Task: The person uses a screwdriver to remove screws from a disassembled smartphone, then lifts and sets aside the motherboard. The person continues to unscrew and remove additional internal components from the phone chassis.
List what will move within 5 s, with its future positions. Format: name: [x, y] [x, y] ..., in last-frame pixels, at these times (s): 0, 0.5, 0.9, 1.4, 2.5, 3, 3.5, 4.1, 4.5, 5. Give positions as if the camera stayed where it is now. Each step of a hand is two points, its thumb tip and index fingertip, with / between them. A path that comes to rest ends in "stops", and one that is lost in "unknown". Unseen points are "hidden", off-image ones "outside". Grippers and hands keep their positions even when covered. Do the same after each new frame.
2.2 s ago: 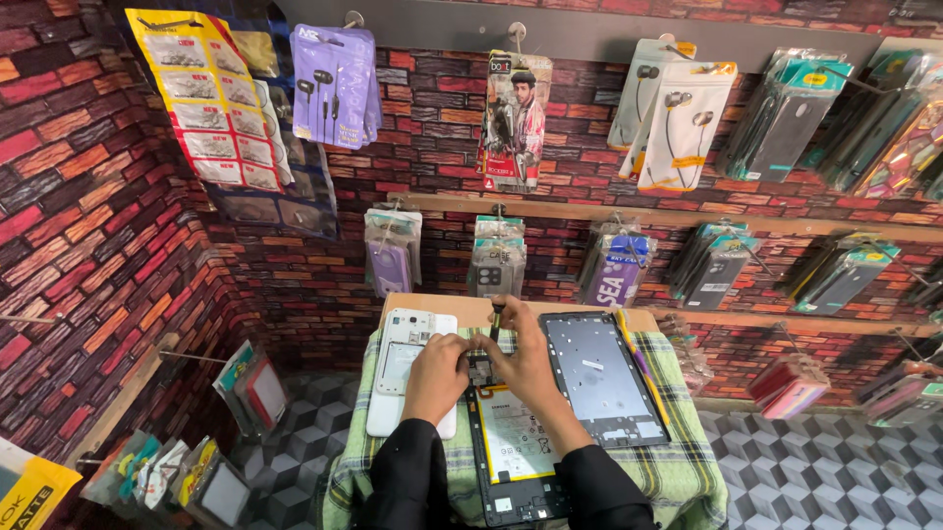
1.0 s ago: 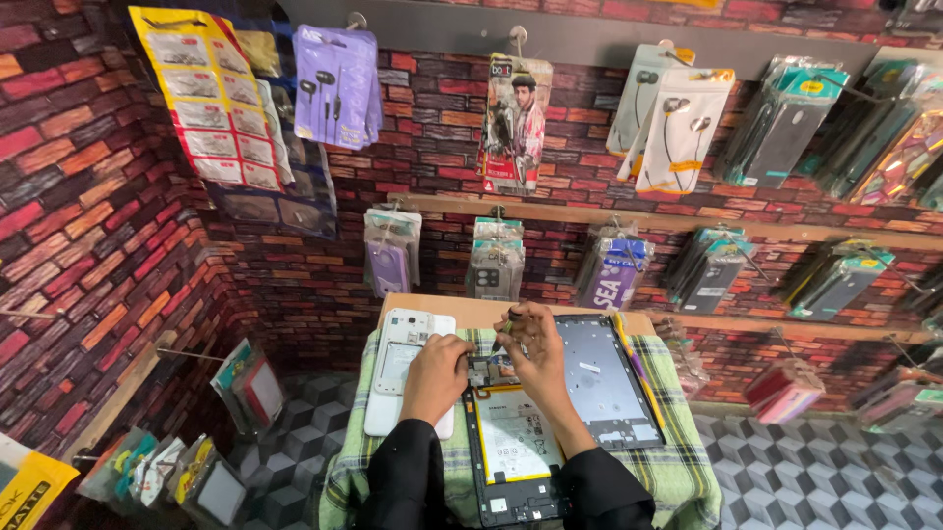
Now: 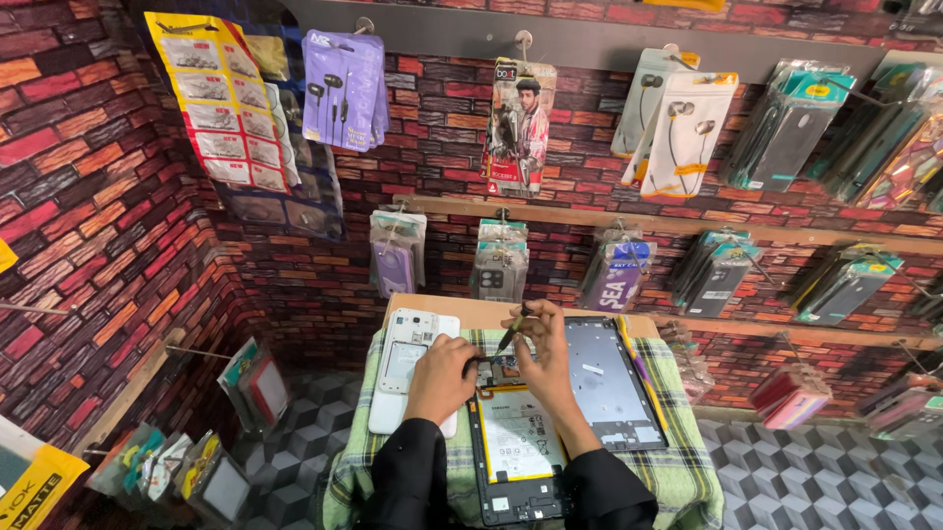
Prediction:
black and green precision screwdriver: [510, 334] [510, 332] [515, 329] [536, 325] [597, 340] [596, 333] [622, 334] [625, 333] [620, 331] [609, 328]
small silver metal shield plate: [485, 372] [485, 372] [485, 372] [485, 372] [485, 372] [485, 372] [492, 375] [490, 373] [490, 370] [440, 325]
left hand: [474, 366]/[478, 356] [475, 367]/[481, 358] [476, 366]/[482, 358] [480, 365]/[483, 361] [482, 368]/[487, 351] [480, 366]/[486, 348] [483, 369]/[487, 350] [495, 381]/[491, 351] [492, 380]/[494, 345] [433, 335]/[433, 315]
right hand: [511, 339]/[526, 305] [510, 340]/[524, 307] [517, 337]/[534, 305] [535, 334]/[555, 305] [592, 345]/[619, 311] [584, 349]/[588, 336] [602, 343]/[604, 338] [606, 341]/[611, 342] [600, 342]/[606, 340] [591, 343]/[603, 337]

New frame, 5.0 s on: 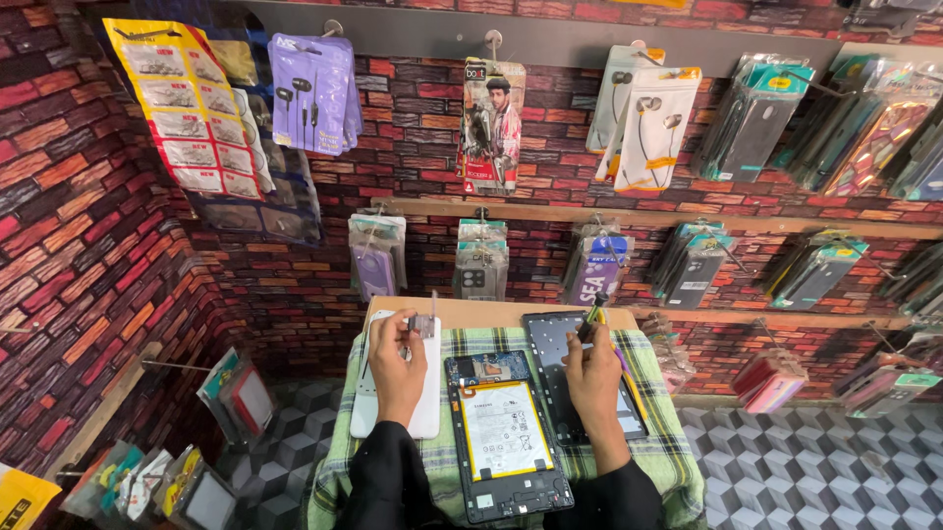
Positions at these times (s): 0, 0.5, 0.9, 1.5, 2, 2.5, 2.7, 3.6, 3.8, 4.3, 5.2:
black and green precision screwdriver: [589, 321] [580, 327] [578, 325] [569, 325] [577, 326] [576, 326] [577, 327] [582, 330] [578, 360] [552, 449] [548, 448]
small silver metal shield plate: [421, 325] hidden hidden hidden hidden hidden hidden hidden hidden [397, 355] [397, 359]
left hand: [415, 335]/[414, 315] [451, 352]/[449, 338] [464, 365]/[464, 343] [467, 369]/[469, 352] [461, 369]/[471, 357] [458, 376]/[478, 349] [463, 394]/[478, 361] [425, 345]/[430, 339] [432, 344]/[433, 339] [404, 339]/[409, 330] [462, 373]/[462, 367]
right hand: [572, 337]/[583, 330] [569, 339]/[577, 330] [568, 338]/[576, 328] [561, 342]/[570, 335] [566, 340]/[575, 334] [566, 341]/[574, 334] [565, 342]/[574, 334] [559, 343]/[613, 306] [553, 384]/[614, 337] [529, 463]/[601, 429] [520, 445]/[551, 442]

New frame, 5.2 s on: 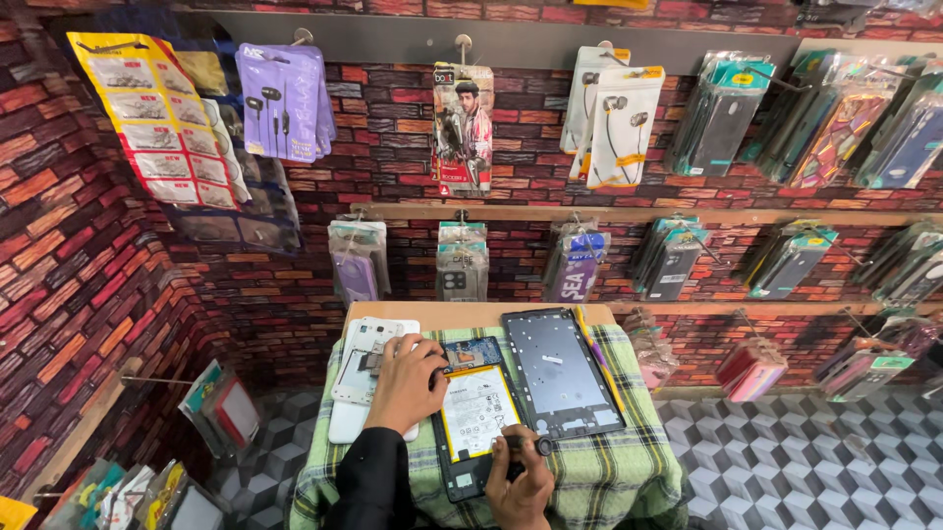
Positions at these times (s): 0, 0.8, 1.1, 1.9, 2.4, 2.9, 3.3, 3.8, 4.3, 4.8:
left hand: [440, 373]/[440, 368] [453, 374]/[453, 370] [453, 372]/[455, 366] [422, 369]/[438, 361] [425, 376]/[434, 362] stops

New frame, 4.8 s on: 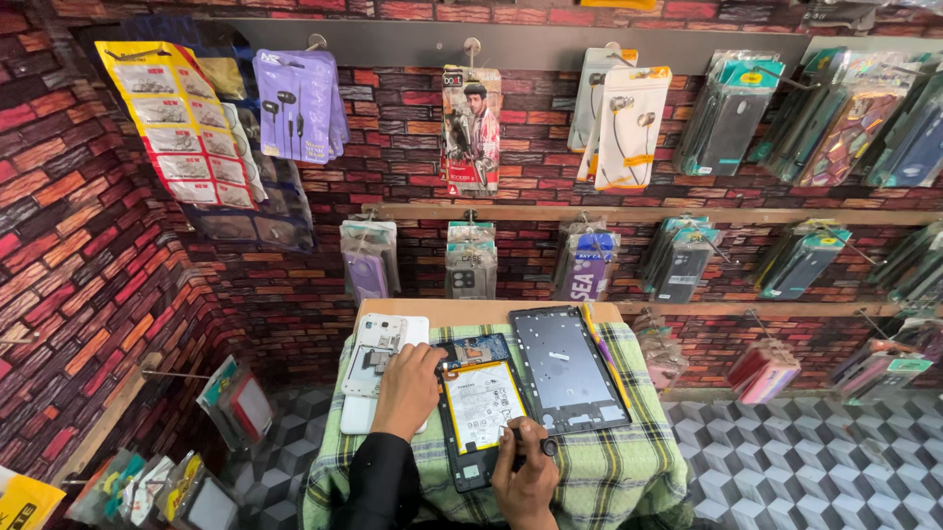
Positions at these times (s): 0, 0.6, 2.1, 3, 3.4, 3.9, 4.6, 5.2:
right hand: [507, 432]/[528, 420] [506, 433]/[528, 421] [506, 433]/[527, 419] [506, 433]/[526, 420] [506, 433]/[527, 420] [508, 436]/[541, 423] [550, 465]/[565, 436] [594, 436]/[600, 411]

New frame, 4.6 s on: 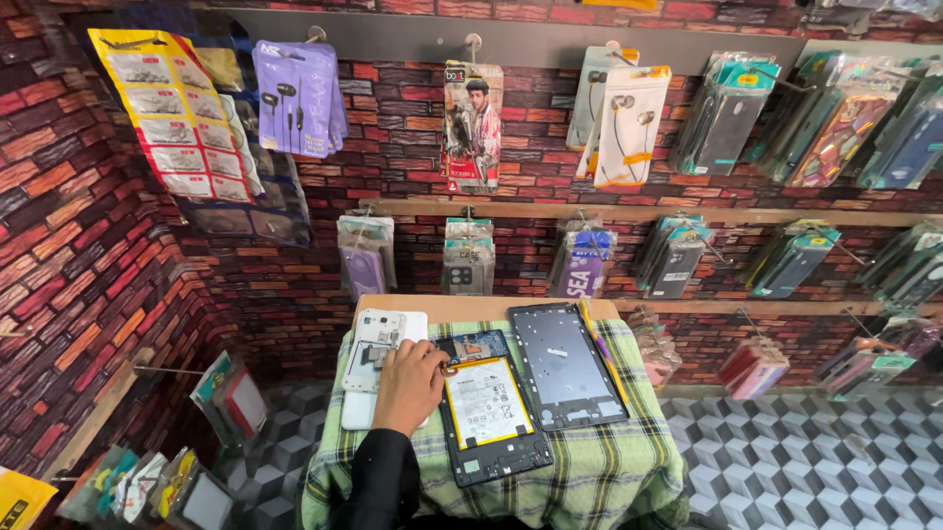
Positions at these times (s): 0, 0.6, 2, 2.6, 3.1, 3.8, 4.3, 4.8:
left hand: [438, 369]/[444, 360] [441, 367]/[444, 358] [443, 339]/[449, 331] [447, 340]/[448, 340] [467, 343]/[452, 340] [450, 346]/[451, 341] [447, 346]/[451, 345] [446, 353]/[449, 345]
right hand: [551, 462]/[566, 433] [596, 433]/[602, 408] [528, 413]/[525, 397] stops

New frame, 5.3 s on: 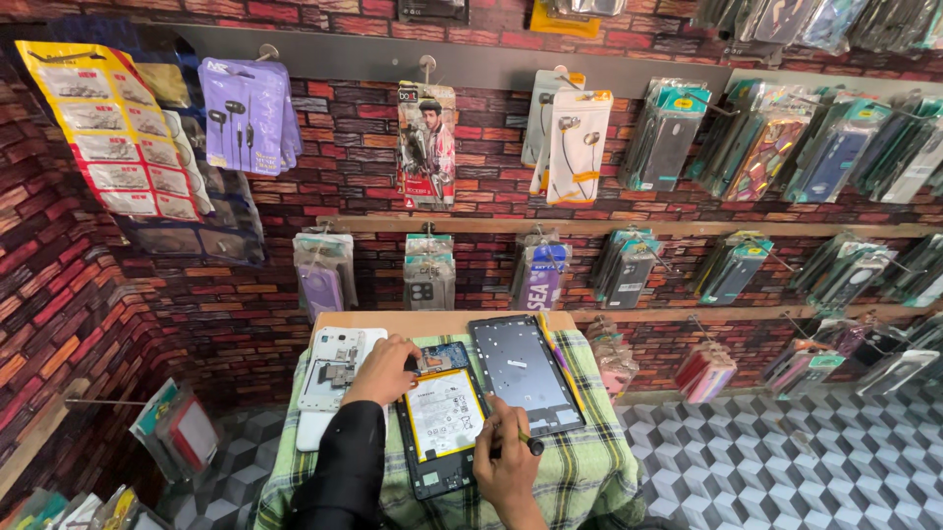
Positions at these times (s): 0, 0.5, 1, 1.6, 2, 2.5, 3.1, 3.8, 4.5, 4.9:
left hand: [413, 378]/[418, 358] [405, 374]/[404, 373] [396, 368]/[404, 367] [393, 370]/[404, 368] [388, 370]/[398, 367] [382, 359]/[392, 347] [388, 355]/[393, 350] [405, 356]/[399, 347] [401, 352]/[396, 341] [413, 367]/[416, 349]

